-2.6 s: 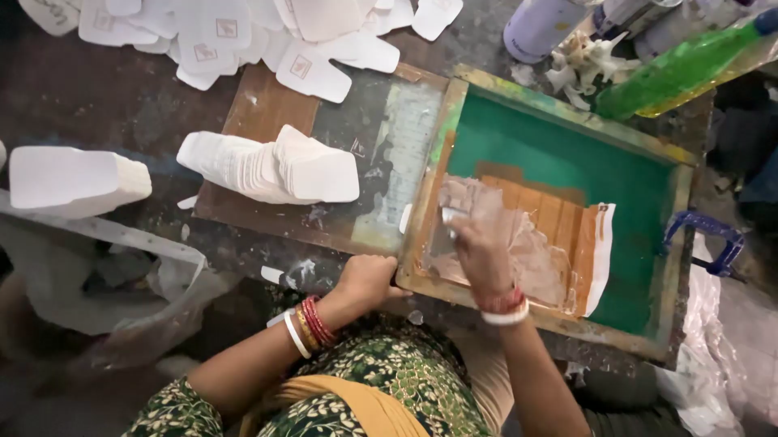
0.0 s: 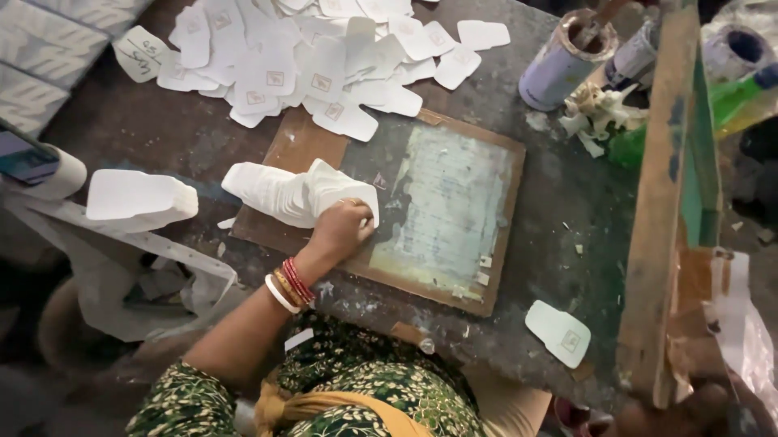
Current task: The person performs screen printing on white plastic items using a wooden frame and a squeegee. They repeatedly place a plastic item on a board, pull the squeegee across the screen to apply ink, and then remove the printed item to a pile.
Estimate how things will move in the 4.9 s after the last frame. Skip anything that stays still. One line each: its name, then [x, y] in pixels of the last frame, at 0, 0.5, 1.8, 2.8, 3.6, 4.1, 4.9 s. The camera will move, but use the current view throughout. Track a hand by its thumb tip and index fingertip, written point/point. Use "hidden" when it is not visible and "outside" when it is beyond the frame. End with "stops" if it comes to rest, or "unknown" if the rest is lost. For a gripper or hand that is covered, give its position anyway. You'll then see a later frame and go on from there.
wooden screen printing frame with green mesh: [675, 200] [681, 216] [564, 239] [639, 205] [651, 199] [661, 219] [662, 204]
small ink-covered squeegee: [695, 340] [703, 346] [475, 243] [651, 326] [671, 336] [681, 336] [671, 317]
white plastic piece: [345, 202] [357, 198] [423, 240] [452, 261] hidden hidden hidden
white plastic piece: hidden hidden hidden [343, 196] [341, 202] [441, 235] [450, 241]
left hand: [373, 223]/[370, 220] [382, 219]/[381, 216] [423, 325]/[399, 308] [433, 242]/[432, 238] [365, 233]/[362, 215] [457, 262]/[469, 252] [462, 277]/[481, 274]
right hand: outside/[760, 328] [713, 387]/[723, 384] [473, 263]/[469, 244] [655, 367]/[675, 367] [674, 384]/[698, 382] [693, 375]/[698, 374] [676, 362]/[693, 360]

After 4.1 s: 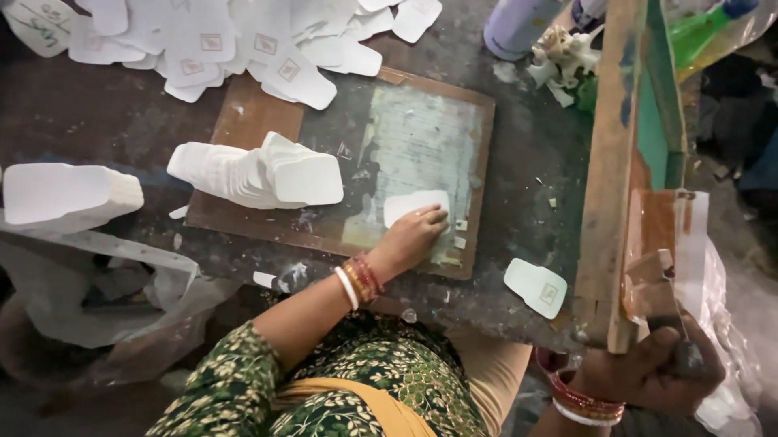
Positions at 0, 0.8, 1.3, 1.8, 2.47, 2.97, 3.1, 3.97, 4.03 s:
wooden screen printing frame with green mesh: [635, 176] [635, 160] [535, 205] [529, 200] [630, 165] [626, 170] [627, 166] [552, 191] [541, 199]
small ink-covered squeegee: [656, 291] [646, 273] [443, 217] [445, 266] [658, 302] [648, 300] [654, 307] [495, 274] [456, 267]
white plastic piece: [416, 209] [425, 215] [393, 221] [393, 221] [331, 64] [259, 18] stops
white plastic piece: [309, 178] [309, 178] [309, 178] [309, 178] [309, 178] [369, 226] [402, 214] [409, 223] [409, 223]
left hand: [434, 236]/[446, 223] [441, 250]/[459, 245] [402, 293]/[379, 280] [411, 299]/[393, 286] [345, 157]/[333, 149] [392, 248]/[394, 239] [422, 243]/[432, 231] [424, 279]/[429, 280] [414, 282]/[406, 278]
right hand: [670, 330]/[673, 326] [653, 318]/[667, 313] [446, 232]/[437, 214] [448, 288]/[445, 274] [664, 340]/[677, 340] [646, 320]/[621, 325] [664, 339]/[672, 331] [492, 282]/[503, 275] [464, 271]/[470, 258]

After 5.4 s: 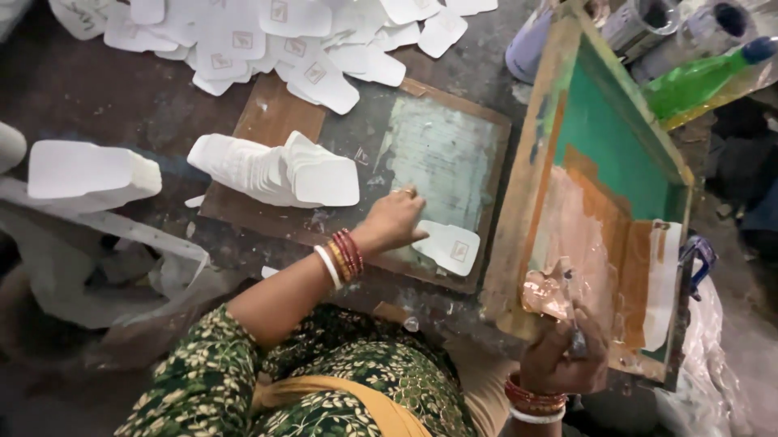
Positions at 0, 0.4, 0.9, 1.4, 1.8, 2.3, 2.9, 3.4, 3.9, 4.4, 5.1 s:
wooden screen printing frame with green mesh: [593, 206] [604, 196] [619, 190] [635, 195] [616, 183] [536, 222] [583, 198] [645, 190] [647, 192] [654, 191] [541, 216]
small ink-covered squeegee: [553, 297] [580, 302] [612, 304] [629, 307] [600, 297] [456, 205] [546, 301] [665, 323] [662, 318] [669, 319] [453, 256]
white plastic piece: [446, 246] [384, 83] [280, 3] [280, 3] [280, 3] [280, 3] [280, 3] [280, 3] hidden hidden hidden
white plastic piece: [326, 182] [326, 182] [374, 211] [444, 221] [419, 225] [419, 225] [419, 225] [401, 87] outside hidden hidden
white plastic piece: hidden hidden [318, 174] [318, 174] [318, 174] [318, 174] [318, 174] [318, 174] [359, 208] [427, 223] [402, 220]
left hand: [423, 232]/[421, 211] [369, 134]/[357, 120] [391, 232]/[394, 228] [443, 256]/[455, 250] [439, 276]/[456, 273] [402, 301]/[378, 286] [439, 298]/[445, 273] [376, 153]/[368, 145] [375, 238]/[378, 227] [436, 256]/[454, 244] [413, 305]/[390, 285]
right hand: [570, 318]/[585, 313] [595, 331]/[607, 328] [621, 341]/[633, 338] [644, 348]/[653, 344] [612, 328]/[624, 321] [456, 225]/[448, 211] [514, 311]/[529, 300] [671, 358]/[657, 352] [672, 373]/[694, 366] [683, 362]/[698, 364] [454, 256]/[455, 248]

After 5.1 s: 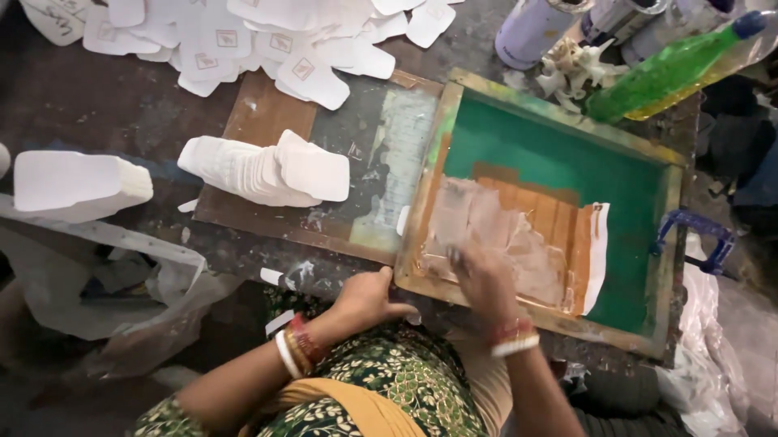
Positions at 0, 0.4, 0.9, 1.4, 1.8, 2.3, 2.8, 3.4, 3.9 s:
wooden screen printing frame with green mesh: [542, 212] [539, 211] [618, 180] [657, 193] [667, 193] [673, 200] [562, 212] [538, 218] [542, 215]
small ink-covered squeegee: [455, 255] [445, 253] [625, 300] [686, 320] [690, 320] [693, 328] [500, 281] [454, 214] [450, 274]
white plastic piece: [402, 220] [402, 220] [426, 236] [340, 26] stops
white plastic piece: [315, 171] [315, 171] [315, 171] [308, 177] [376, 224] [431, 229] [407, 229] stops
left hand: [415, 305]/[391, 285] [405, 296]/[384, 284] [415, 239]/[409, 212] [349, 196]/[341, 171] [391, 252]/[397, 243] [442, 263]/[457, 253] [427, 297]/[424, 292] [405, 302]/[379, 286] [422, 311]/[399, 292]
right hand: [455, 255]/[457, 247] [448, 271]/[438, 254] [619, 341]/[637, 334] [703, 370]/[720, 368] [701, 366]/[684, 348] [698, 371]/[720, 368] [523, 297]/[531, 286] [454, 226]/[459, 221] [450, 296]/[450, 280]

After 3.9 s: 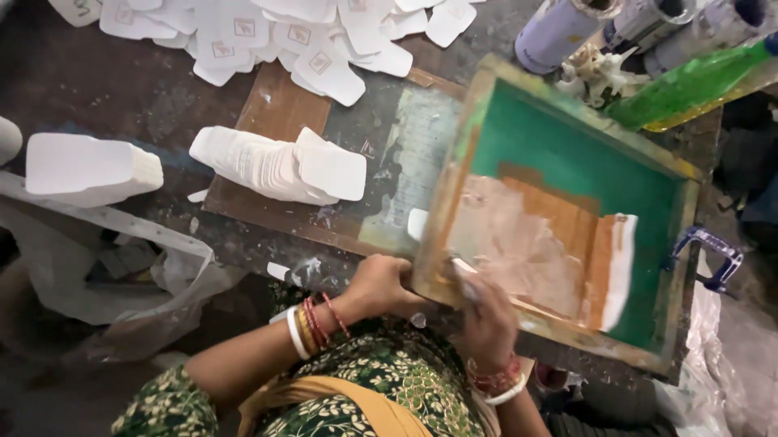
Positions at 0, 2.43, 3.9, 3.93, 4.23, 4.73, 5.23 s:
wooden screen printing frame with green mesh: [557, 216] [682, 196] [546, 215] [546, 214] [569, 217] [614, 202] [628, 196]
small ink-covered squeegee: [462, 272] [692, 346] [455, 218] [452, 231] [490, 281] [565, 297] [617, 306]
white plastic piece: [332, 170] [402, 216] [423, 219] [423, 219] [423, 219] [452, 242] [362, 49]
left hand: [432, 307]/[409, 287] [413, 246]/[416, 236] [409, 300]/[383, 281] [410, 298]/[383, 280] [435, 312]/[411, 296] [425, 224]/[423, 210] [366, 138]/[359, 123]
right hand: [461, 294]/[461, 278] [685, 372]/[687, 362] [457, 236]/[448, 223] [453, 251]/[444, 239] [488, 298]/[493, 283] [576, 317]/[589, 313] [626, 351]/[640, 347]

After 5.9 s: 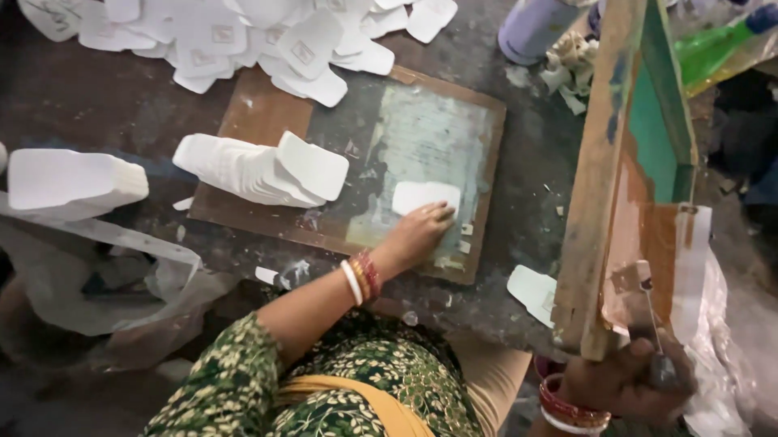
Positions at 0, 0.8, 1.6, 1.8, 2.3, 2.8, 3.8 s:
wooden screen printing frame with green mesh: [630, 180] [573, 196] [533, 200] [530, 198] [529, 198] [533, 202] [576, 184]
small ink-covered squeegee: [638, 301] [512, 273] [491, 170] [479, 167] [461, 207] [457, 223] [522, 275]
white plastic piece: [427, 200] [409, 215] [409, 215] [409, 215] [409, 215] [409, 215] [428, 225]
left hand: [438, 237]/[450, 226] [433, 275]/[437, 279] [415, 287]/[389, 272] [416, 287]/[389, 270] [412, 285]/[388, 268] [413, 286]/[387, 266] [413, 209]/[408, 191]
right hand: [648, 342]/[664, 342] [532, 285]/[539, 276] [493, 165]/[499, 166] [480, 165]/[485, 160] [463, 213]/[463, 202] [459, 227]/[464, 223] [533, 290]/[542, 286]

